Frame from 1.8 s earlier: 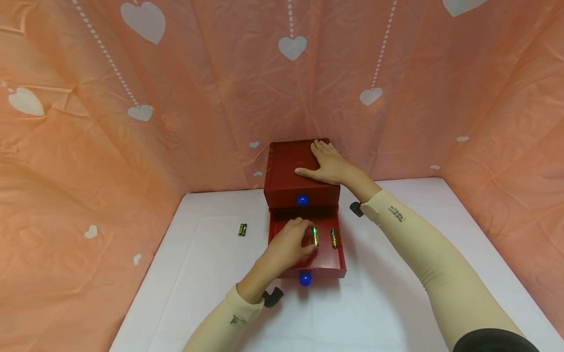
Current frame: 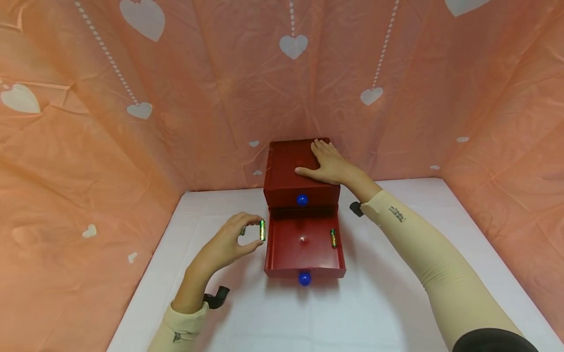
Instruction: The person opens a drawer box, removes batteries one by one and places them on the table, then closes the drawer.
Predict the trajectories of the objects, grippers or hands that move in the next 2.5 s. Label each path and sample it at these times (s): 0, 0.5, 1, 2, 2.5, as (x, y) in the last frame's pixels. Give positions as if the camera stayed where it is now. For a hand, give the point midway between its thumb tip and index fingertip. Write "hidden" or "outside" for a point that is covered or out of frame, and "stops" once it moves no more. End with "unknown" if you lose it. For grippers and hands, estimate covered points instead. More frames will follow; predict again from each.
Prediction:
green and gold battery: (262, 231) (250, 238) (241, 242) (241, 248) hidden
left hand: (260, 234) (247, 241) (238, 244) (238, 251) unknown

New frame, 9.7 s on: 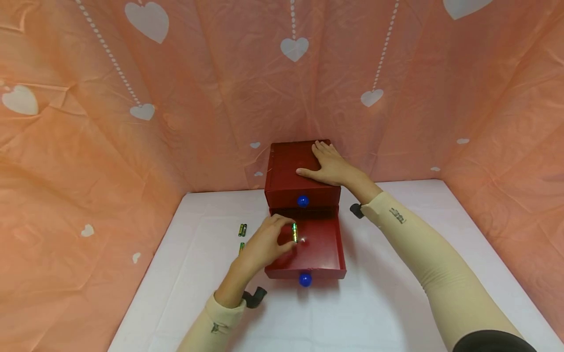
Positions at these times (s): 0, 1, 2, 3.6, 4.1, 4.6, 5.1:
green and gold battery: (294, 233) (266, 227) (239, 239) (237, 249) stops
left hand: (292, 235) (263, 229) (236, 240) (234, 251) stops

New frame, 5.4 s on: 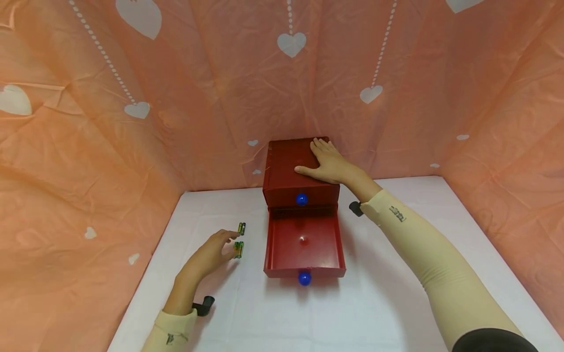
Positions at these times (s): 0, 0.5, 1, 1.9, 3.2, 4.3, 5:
red drawer with blue knob: (304, 246) (304, 246) (304, 246) (304, 246) (304, 246) (304, 241) (305, 235)
left hand: (235, 244) (242, 239) (262, 249) (306, 286) (304, 294) (303, 278) (303, 263)

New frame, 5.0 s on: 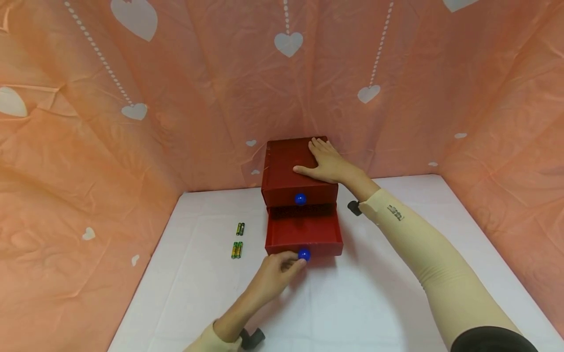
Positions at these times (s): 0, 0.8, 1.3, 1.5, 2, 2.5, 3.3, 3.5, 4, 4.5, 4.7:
red drawer with blue knob: (303, 235) (303, 225) (302, 221) (301, 219) (301, 214) stops
left hand: (302, 263) (301, 244) (299, 235) (299, 231) (299, 223) (300, 222) (296, 234) (298, 236) (301, 238) stops

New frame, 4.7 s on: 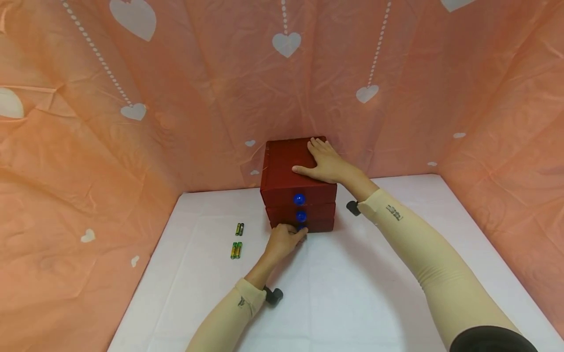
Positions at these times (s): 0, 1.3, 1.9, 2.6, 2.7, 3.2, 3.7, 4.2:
red drawer with blue knob: (302, 226) (302, 226) (302, 232) (302, 236) (302, 237) (302, 240) (302, 245) (302, 250)
left hand: (302, 236) (303, 237) (302, 247) (303, 256) (303, 257) (302, 265) (301, 274) (302, 285)

